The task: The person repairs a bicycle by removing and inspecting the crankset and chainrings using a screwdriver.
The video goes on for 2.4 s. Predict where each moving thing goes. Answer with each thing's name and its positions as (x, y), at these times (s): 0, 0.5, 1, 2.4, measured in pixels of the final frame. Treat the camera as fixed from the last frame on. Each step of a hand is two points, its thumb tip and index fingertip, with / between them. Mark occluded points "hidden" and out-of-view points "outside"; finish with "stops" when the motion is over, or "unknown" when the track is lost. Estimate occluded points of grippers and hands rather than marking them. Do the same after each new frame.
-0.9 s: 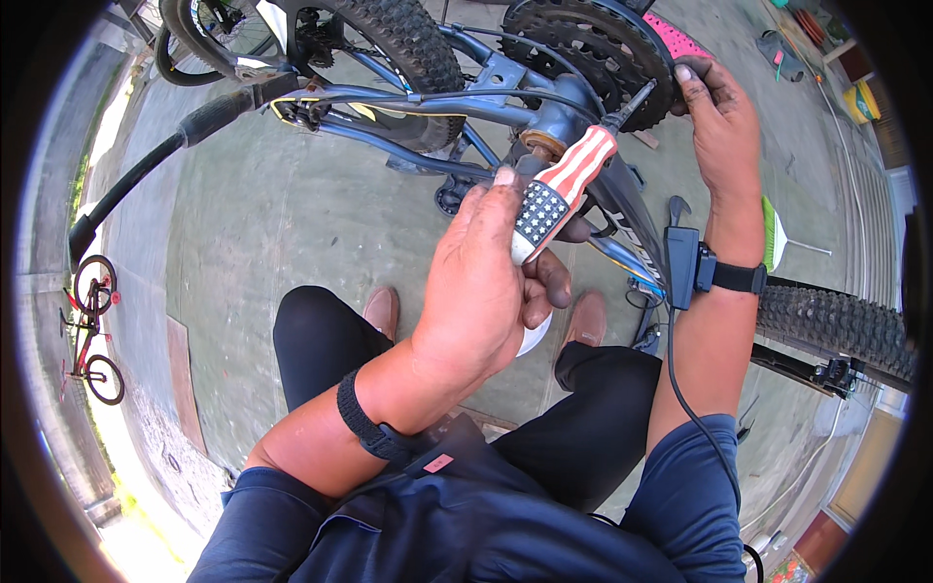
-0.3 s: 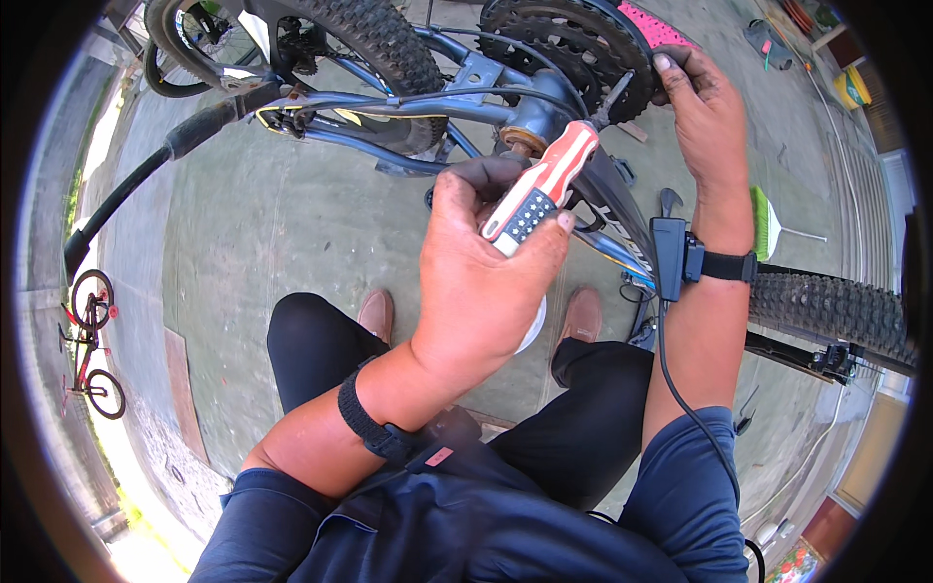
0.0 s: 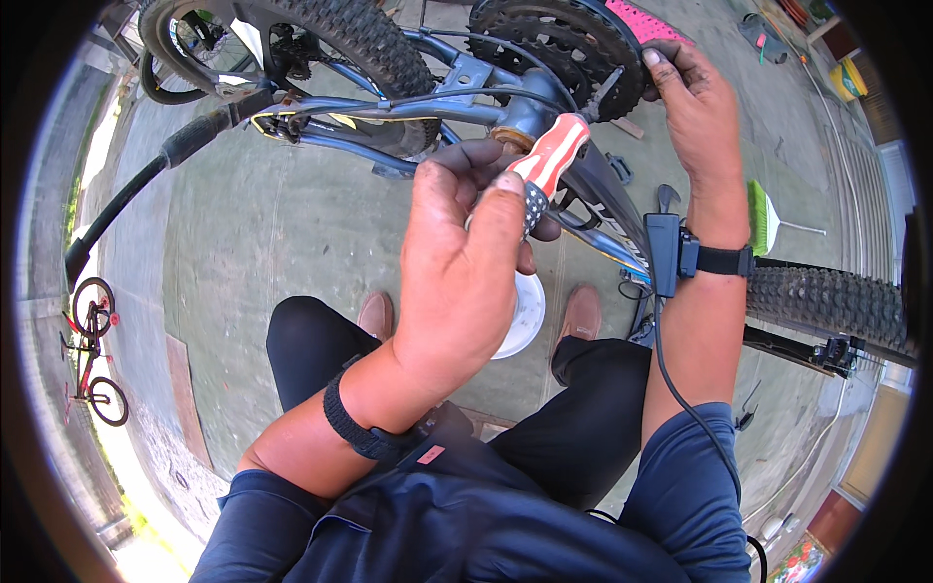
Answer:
American flag handle screwdriver: (553, 154) (569, 188) (569, 174) (557, 212)
left hand: (515, 182)/(501, 157) (546, 197)/(557, 187) (555, 203)/(555, 183) (532, 249)/(534, 217)

